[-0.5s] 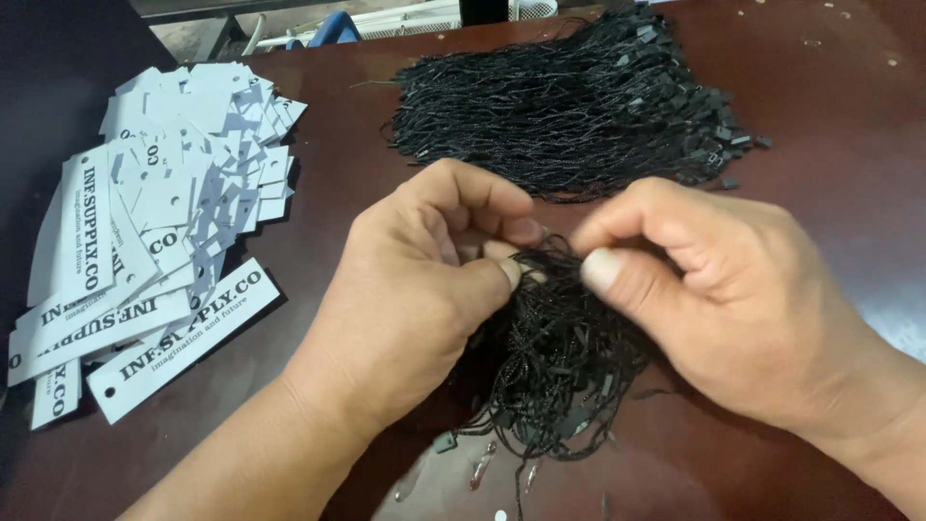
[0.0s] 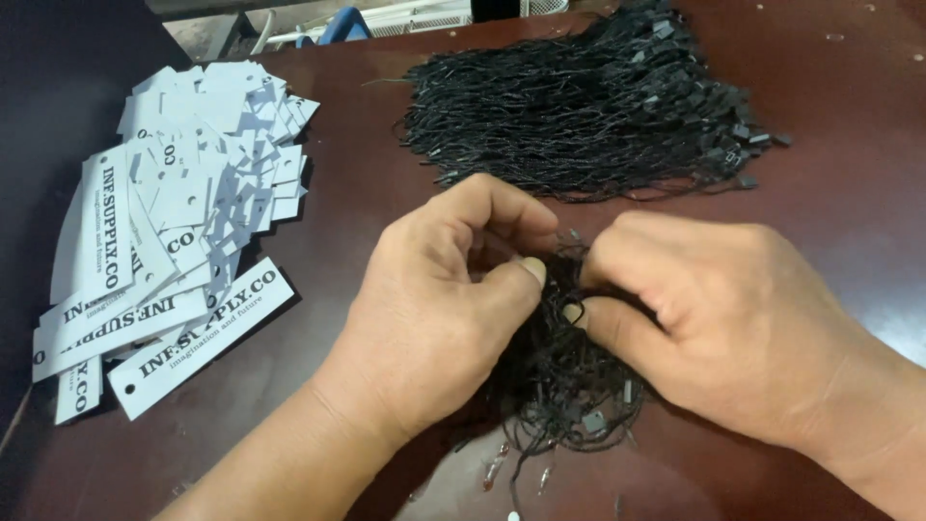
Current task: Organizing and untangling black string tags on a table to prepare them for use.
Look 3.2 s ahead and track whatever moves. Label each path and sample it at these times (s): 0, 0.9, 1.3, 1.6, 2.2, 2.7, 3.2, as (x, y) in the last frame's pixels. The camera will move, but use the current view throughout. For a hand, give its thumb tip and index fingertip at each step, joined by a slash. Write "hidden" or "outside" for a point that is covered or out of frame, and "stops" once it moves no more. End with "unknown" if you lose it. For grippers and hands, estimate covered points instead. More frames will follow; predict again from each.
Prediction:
tangled clump of black string tags: (557, 355) (570, 348) (560, 359) (560, 345) (546, 340) (565, 378) (553, 416)
single black string tag: hidden hidden (647, 282) (623, 248) (616, 228) (661, 242) (681, 218)
left hand: (529, 268)/(553, 242) (602, 307)/(605, 273) (513, 315)/(546, 324) (648, 313)/(612, 210) (501, 257)/(497, 284) (638, 302)/(629, 329) (587, 284)/(588, 323)
right hand: (582, 306)/(616, 306) (641, 287)/(627, 247) (683, 285)/(676, 278) (646, 253)/(646, 258) (691, 197)/(700, 215) (724, 168)/(730, 169) (805, 157)/(799, 159)

